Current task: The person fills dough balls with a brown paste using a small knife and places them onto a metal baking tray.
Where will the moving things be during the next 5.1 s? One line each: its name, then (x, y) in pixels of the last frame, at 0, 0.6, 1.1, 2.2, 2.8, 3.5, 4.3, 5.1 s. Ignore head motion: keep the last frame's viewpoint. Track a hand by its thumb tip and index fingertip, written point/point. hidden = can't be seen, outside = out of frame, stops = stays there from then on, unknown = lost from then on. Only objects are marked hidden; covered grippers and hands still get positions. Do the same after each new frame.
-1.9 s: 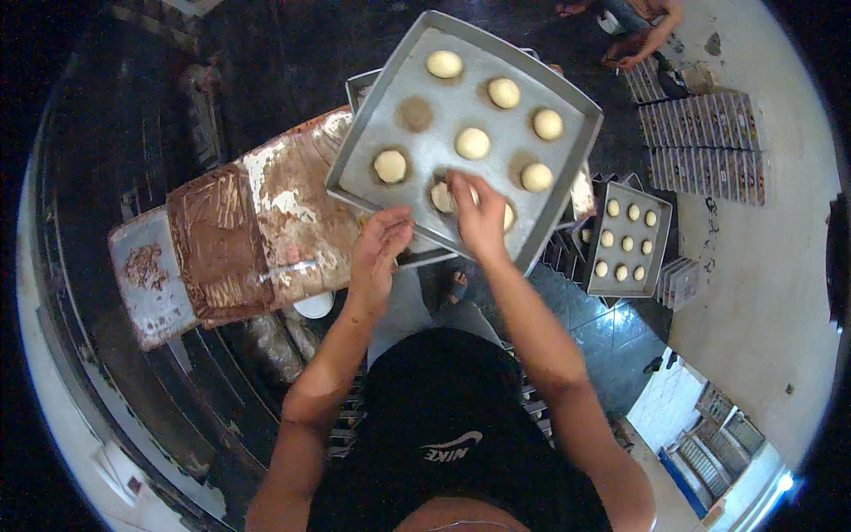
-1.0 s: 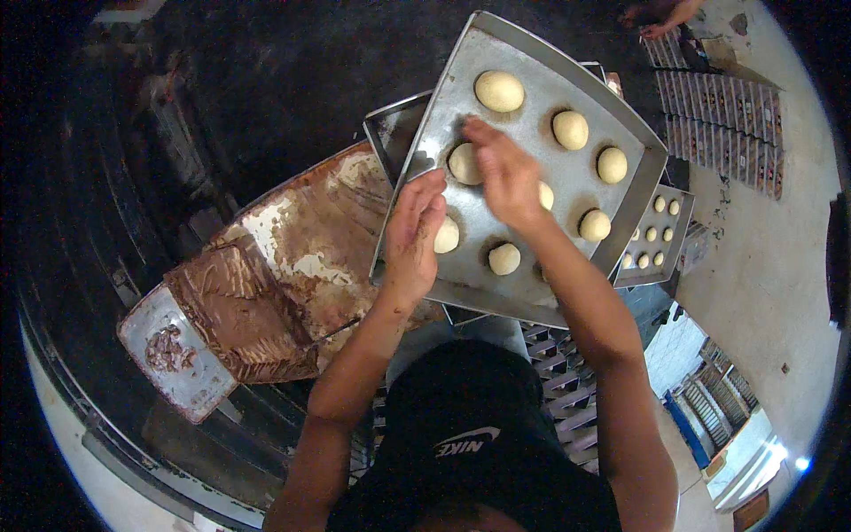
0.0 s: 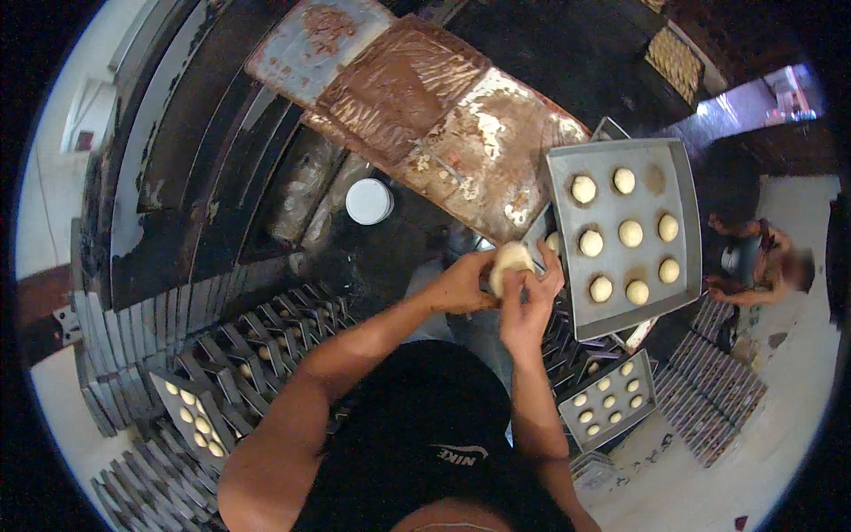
pale dough ball: (511, 269) (315, 187) (310, 169) (308, 156) (314, 141) (486, 301) (346, 405) (557, 501)
small metal knife: hidden (430, 153) (434, 140) (361, 132) (444, 166) (450, 162) stops
left hand: (511, 305)/(516, 265) (336, 198)/(327, 170) (325, 176)/(321, 154) (329, 162)/(318, 137) (334, 154)/(329, 126) (503, 321)/(539, 281) (340, 438)/(370, 427) (529, 514)/(546, 516)
right hand: (519, 271)/(522, 275) (440, 159)/(441, 153) (437, 151)/(432, 142) (367, 136)/(367, 132) (439, 165)/(442, 158) (487, 311)/(517, 302) (341, 436)/(392, 392) (577, 518)/(585, 503)

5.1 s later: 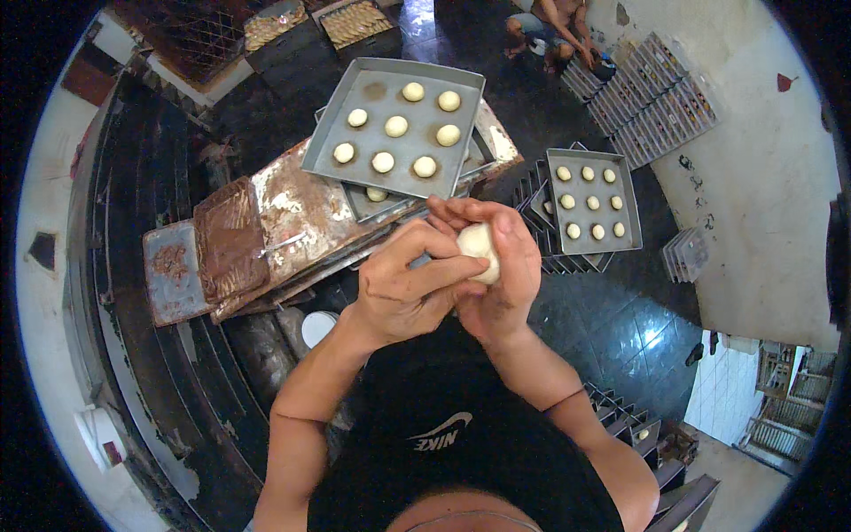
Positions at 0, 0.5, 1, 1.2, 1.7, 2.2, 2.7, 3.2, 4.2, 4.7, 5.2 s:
pale dough ball: (479, 251) (462, 180) (408, 123) (394, 110) (372, 89) stops
pale dough ball: (414, 92) (414, 92) (414, 92) (414, 92) (399, 100) (364, 192) (268, 295) (221, 326) (201, 307) (233, 257) (262, 253)
small metal knife: (282, 243) (282, 243) (282, 243) (282, 243) (282, 243) (282, 243) (282, 244) (257, 243) (278, 248) stops
left hand: (478, 290)/(478, 268) (473, 173)/(458, 122) (369, 167)/(360, 153) (370, 168)/(365, 156) (366, 130)/(363, 129) (379, 202)/(370, 189) (280, 291)/(266, 283) (233, 316)/(222, 314) (217, 299)/(202, 293) (255, 251)/(241, 233) (303, 241)/(281, 193)
right hand: (496, 228)/(468, 212) (479, 150)/(457, 151) (363, 97)/(366, 86) (355, 104)/(361, 83) (398, 106)/(410, 98) (371, 174)/(370, 186) (297, 243)/(289, 232) (268, 235)/(269, 232) (279, 247)/(275, 243) (251, 278)/(236, 266) (273, 251)/(263, 235)

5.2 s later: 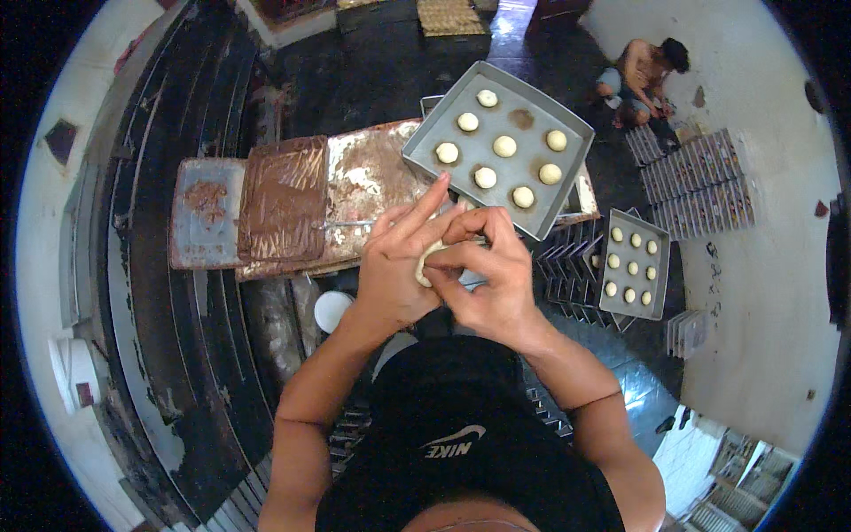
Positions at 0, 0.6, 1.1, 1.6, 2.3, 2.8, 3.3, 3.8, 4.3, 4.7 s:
pale dough ball: (428, 266) (393, 390) (630, 379) (670, 311) (665, 172) (677, 193) (575, 183) (546, 145) (522, 117) (522, 117)
left hand: (468, 262)/(460, 202) (420, 394)/(449, 358) (602, 376)/(609, 342) (667, 319)/(673, 251) (656, 191)/(659, 178) (684, 202)/(662, 152) (565, 181)/(544, 163) (500, 159)/(491, 153) (500, 109)/(501, 108) (493, 142)/(495, 144)
right hand: (437, 265)/(443, 248) (415, 389)/(403, 329) (634, 360)/(639, 343) (672, 298)/(663, 286) (681, 170)/(666, 158) (680, 195)/(667, 185) (576, 170)/(566, 171) (508, 114)/(512, 99) (526, 102)/(524, 97) (551, 123)/(556, 121)

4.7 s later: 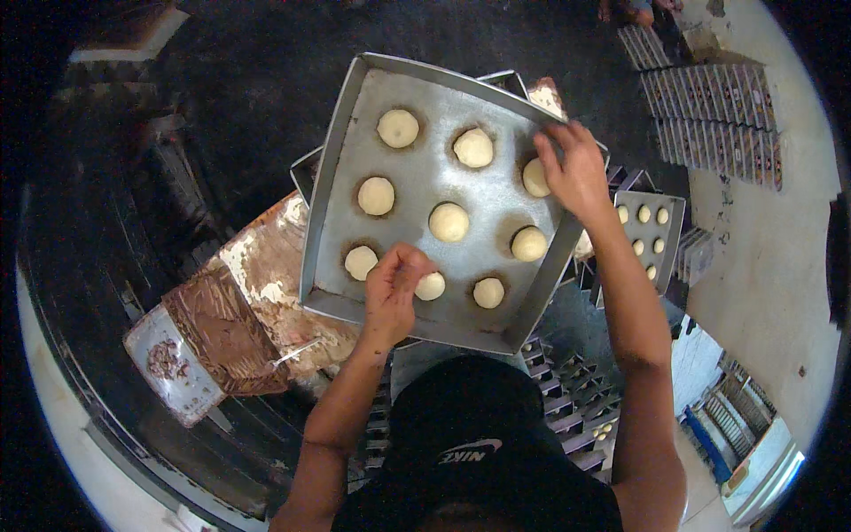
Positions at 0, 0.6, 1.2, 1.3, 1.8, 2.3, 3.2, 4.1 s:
pale dough ball: (537, 177) (486, 393) (322, 419) (309, 416) (284, 411) (279, 422) (256, 428) (246, 430)
small metal knife: (295, 351) (295, 351) (296, 350) (296, 348) (255, 357) (264, 363) (244, 343) (271, 370)
left hand: (424, 263)/(428, 258) (475, 398)/(460, 380) (329, 422)/(307, 412) (314, 418)/(293, 409) (286, 415)/(271, 404) (279, 422)/(261, 414) (262, 432)/(244, 421) (248, 432)/(231, 421)
right hand: (531, 144)/(539, 127) (505, 378)/(484, 384) (321, 349)/(308, 340) (307, 342)/(297, 335) (275, 355)/(264, 348) (273, 354)/(267, 353) (265, 344)/(253, 340) (281, 366)/(276, 371)

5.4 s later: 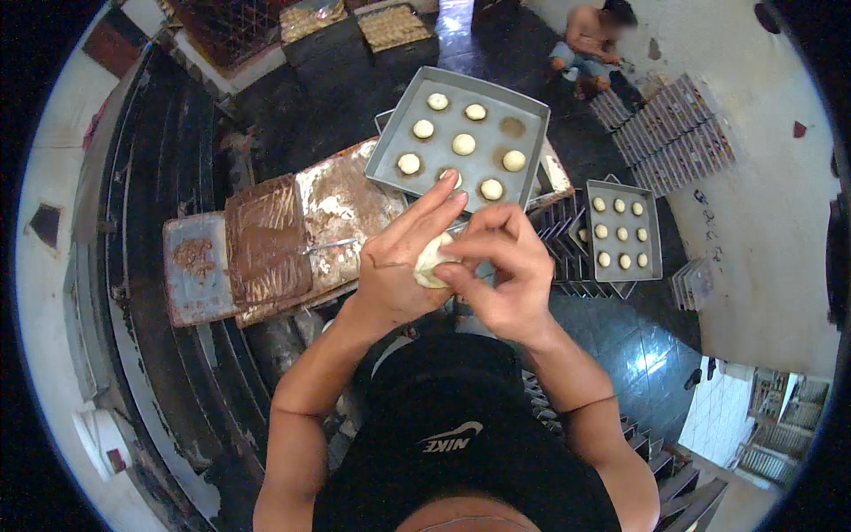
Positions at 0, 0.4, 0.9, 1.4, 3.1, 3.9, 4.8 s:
pale dough ball: (433, 262) (394, 363) (525, 392) (635, 306) hidden (512, 127) (512, 127)
pale dough ball: (513, 160) (513, 160) (513, 160) (513, 160) (513, 160) hidden (430, 270)
left hand: (461, 255)/(464, 213) (398, 368)/(427, 348) (509, 416)/(516, 359) (647, 318)/(647, 231) (497, 113)/(494, 117) (457, 120)/(453, 118) (454, 269)/(443, 256)
right hand: (438, 278)/(448, 255) (393, 385)/(400, 320) (550, 404)/(552, 374) (657, 297)/(645, 281) (511, 117)/(510, 116) (471, 111)/(475, 96) (435, 256)/(442, 252)

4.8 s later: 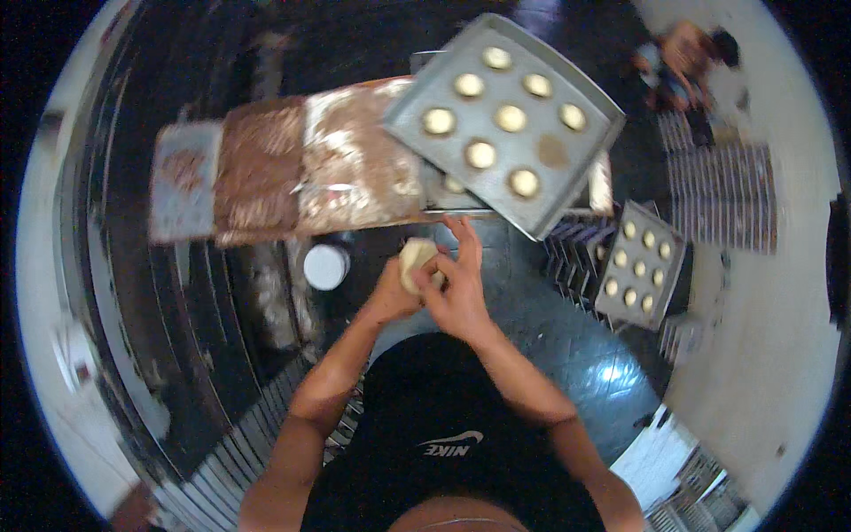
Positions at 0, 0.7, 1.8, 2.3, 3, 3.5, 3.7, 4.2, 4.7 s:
pale dough ball: (420, 265) (261, 277) (237, 272) (229, 241) (311, 238) (379, 318) (344, 349) (340, 392) (529, 444)
small metal knife: (328, 188) (305, 192) (256, 222) (267, 213) (300, 199) (324, 190) stops
left hand: (447, 277)/(441, 253) (258, 269)/(245, 255) (237, 259)/(220, 254) (217, 237)/(207, 225) (321, 236)/(308, 200) (424, 336)/(439, 284) (364, 375)/(378, 357) (331, 458)/(358, 433) (507, 480)/(523, 481)
right hand: (429, 260)/(439, 255) (316, 195)/(307, 188) (263, 219)/(262, 219) (279, 206)/(267, 203) (299, 271)/(288, 252) (378, 343)/(392, 334) (337, 386)/(345, 388) (348, 442)/(336, 371) (560, 478)/(565, 459)

